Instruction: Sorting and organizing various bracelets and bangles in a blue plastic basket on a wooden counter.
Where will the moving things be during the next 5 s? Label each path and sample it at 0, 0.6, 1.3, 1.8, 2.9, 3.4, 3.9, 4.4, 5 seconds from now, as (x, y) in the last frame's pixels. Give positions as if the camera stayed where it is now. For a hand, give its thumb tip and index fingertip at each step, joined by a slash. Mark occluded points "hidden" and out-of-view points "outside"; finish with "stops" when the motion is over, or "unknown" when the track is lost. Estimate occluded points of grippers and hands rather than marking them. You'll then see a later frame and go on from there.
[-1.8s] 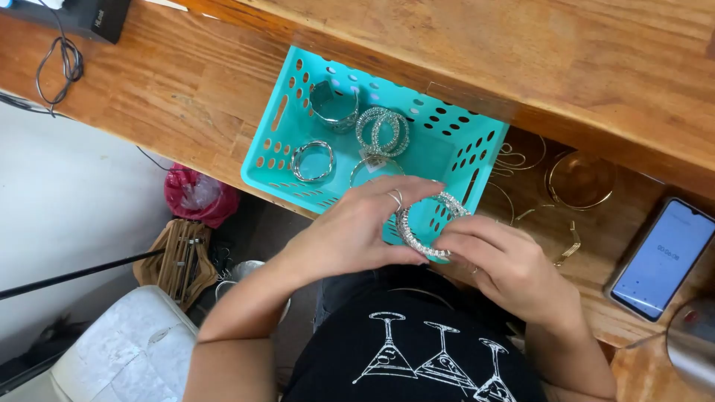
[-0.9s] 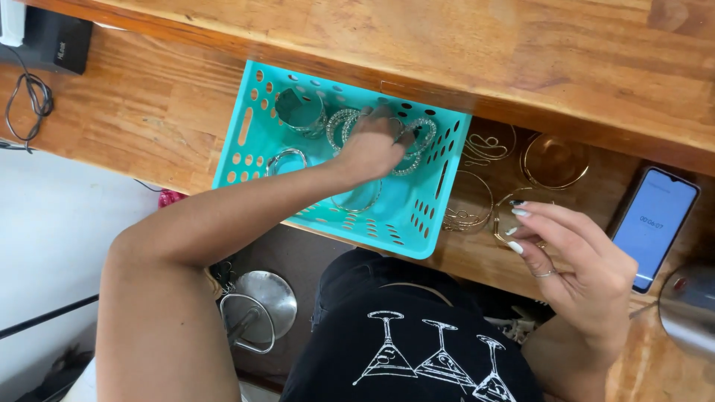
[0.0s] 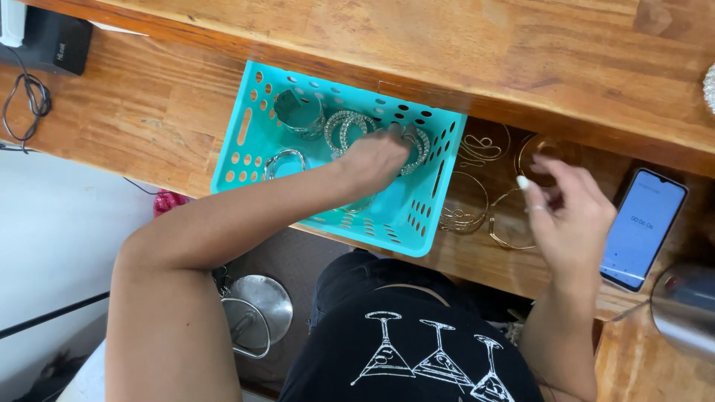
rhinestone coil bracelet: (711, 89) hidden hidden hidden hidden hidden (631, 185) (452, 232) (407, 148)
gold wire swirl arm cuff: (484, 143) (528, 172) (358, 189) (387, 192) stops
gold wire looped arm cuff: (461, 202) (461, 202) (460, 208) (509, 201) (331, 166) (352, 184) (344, 182) stops
left hand: (379, 158)/(411, 128) (397, 169)/(394, 139) (366, 204)/(366, 200) (376, 217)/(377, 222) (327, 199)/(324, 205) (354, 216)/(340, 203) (417, 248)/(432, 207) (426, 259)/(427, 248) (362, 155)/(375, 162)
right hand: (527, 179)/(536, 160) (540, 187)/(535, 182) (465, 232)/(466, 208) (496, 229)/(499, 219) unknown

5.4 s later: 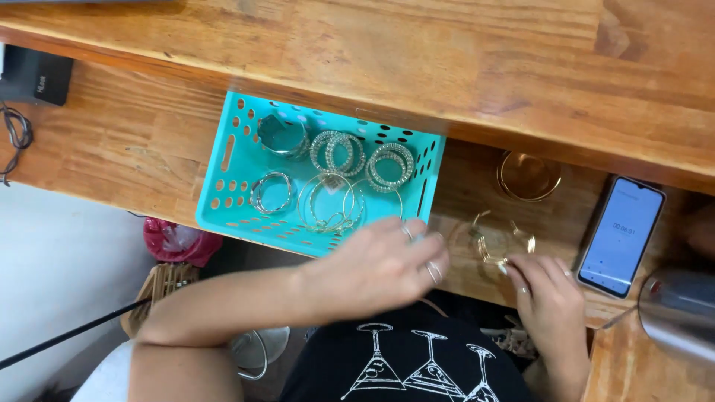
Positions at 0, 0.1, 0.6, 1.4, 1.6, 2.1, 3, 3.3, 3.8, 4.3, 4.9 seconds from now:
gold zigzag cuff: (503, 240) (512, 248) (481, 286) (378, 209) (376, 210) (376, 217) stops
rose-gold band bangle: (530, 175) (530, 175) (530, 175) (530, 175) (530, 175) (528, 176) (490, 191) (491, 217) (352, 218) (280, 195) (335, 197)
wide gold cuff: (530, 172) (530, 172) (530, 172) (530, 172) (530, 172) (527, 175) (504, 201) (526, 240) (553, 248) (475, 221) (377, 213)
left hand: (428, 256)/(441, 252) (476, 296)/(495, 284) (448, 279)/(468, 250) (375, 233)/(358, 236) (367, 244)/(372, 217) (408, 241)/(410, 225) (473, 214)/(467, 158) (490, 243)/(498, 181) (345, 192)/(352, 153) (254, 164)/(257, 151) (295, 173)/(302, 187)
right hand: (507, 269)/(510, 262) (516, 288)/(520, 282) (523, 311)/(510, 292) (544, 218)/(540, 204) (532, 203)/(534, 185) (526, 194)/(523, 191) (488, 244)/(492, 240) (532, 221)/(550, 204) (584, 225)/(572, 215) (515, 196)/(510, 187) (402, 179)/(403, 194)

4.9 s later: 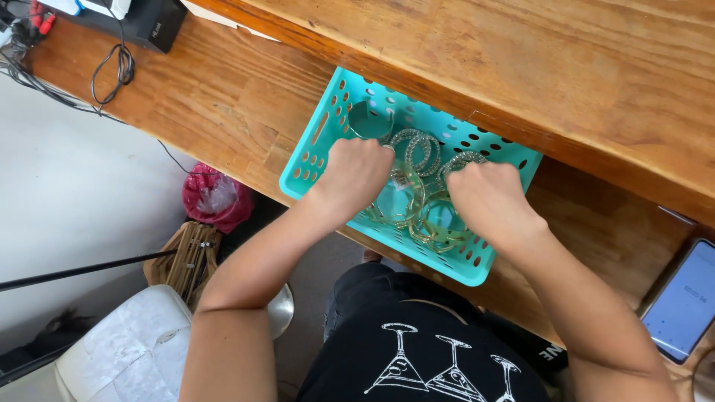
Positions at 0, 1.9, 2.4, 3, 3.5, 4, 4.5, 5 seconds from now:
rose-gold band bangle: (397, 194) (399, 192) (399, 192) (399, 192) (399, 192) (399, 192) (399, 192) (397, 177)
wide gold cuff: (445, 218) (460, 214) stops
wide silver cuff: (371, 121) hidden (626, 17) stops
silver openwork bangle: (346, 175) (346, 175) (348, 177) (351, 180) (359, 157) (575, 175) (607, 40) (593, 61)
right hand: (473, 191)/(471, 205) (560, 313)/(558, 300) (535, 301)/(527, 289) (500, 294)/(494, 282) (526, 287)/(516, 274) (562, 237)/(595, 187) (557, 257)/(572, 230) (514, 251)/(513, 235)

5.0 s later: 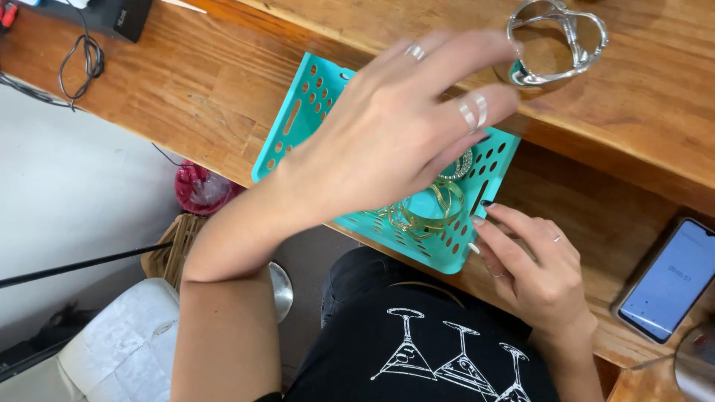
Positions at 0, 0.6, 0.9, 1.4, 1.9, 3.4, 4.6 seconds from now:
rhinestone coil bracelet: (457, 164) (457, 164) (457, 164) (457, 164) (457, 164) (457, 164) (414, 188)
rhinestone coil bracelet: (402, 141) (402, 141) (402, 141) (402, 141) (402, 141) (432, 137) outside
rose-gold band bangle: (369, 169) (364, 149) (344, 158) (404, 196) (433, 204) (526, 174) (526, 174)
wide gold cuff: (432, 205) (420, 202) (447, 204) (551, 126) outside stops
left hand: (485, 117)/(493, 100) (365, 168)/(360, 176) (315, 126)/(363, 140) (404, 222)/(425, 190) (425, 250)/(433, 228) (401, 128)/(400, 124) (396, 215)/(403, 205)
right hand: (481, 241)/(480, 225) (415, 219)/(419, 216) (462, 230)/(460, 230) unknown

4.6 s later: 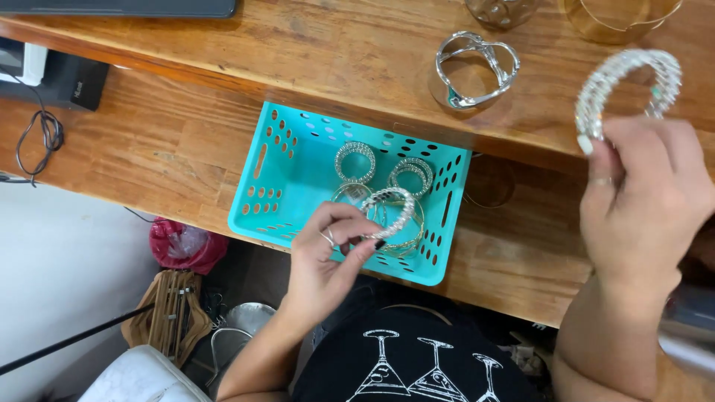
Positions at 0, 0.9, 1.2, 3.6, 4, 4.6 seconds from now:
rhinestone coil bracelet: (388, 212) (593, 92) (586, 96) stops
rhinestone coil bracelet: (628, 98) (570, 111) stops
gold zigzag cuff: (398, 232) (398, 232) (398, 232) (378, 211) (376, 216) (381, 211)
left hand: (375, 240)/(380, 230) (384, 214)/(392, 189) (342, 193)/(349, 184) (395, 239)/(396, 213) (368, 232)/(360, 210) (379, 186)/(374, 203)
right hand: (603, 131)/(601, 134) (599, 119)/(597, 112) unknown

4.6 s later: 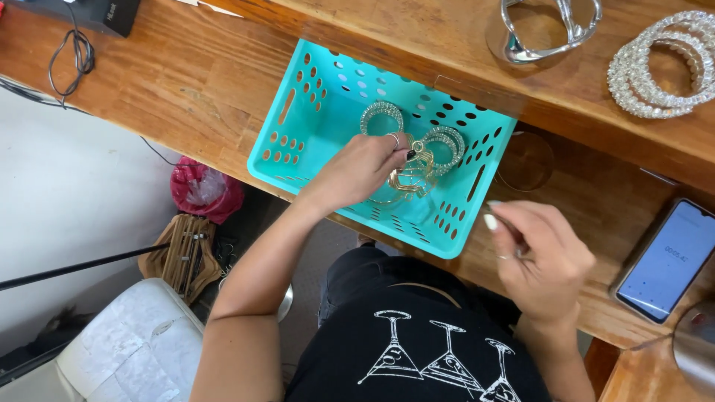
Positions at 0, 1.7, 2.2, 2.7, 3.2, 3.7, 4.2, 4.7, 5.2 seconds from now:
gold wire looped arm cuff: hidden (384, 186) (381, 182) (403, 141) (503, 229) (498, 227) (493, 211) stops
gold zigzag cuff: (411, 173) hidden outside outside stops
thin textured gold bangle: (387, 185) (387, 185) (387, 185) (387, 185) (387, 185) (395, 180) (400, 175) (502, 233) (548, 164)
left hand: (410, 150)/(401, 168) (361, 190)/(370, 179) (377, 204)/(364, 193) (373, 164)/(369, 171) (484, 328)/(474, 270) (401, 188)/(407, 170) (409, 194)/(408, 194) (491, 284)/(494, 288) (386, 220)/(395, 178)

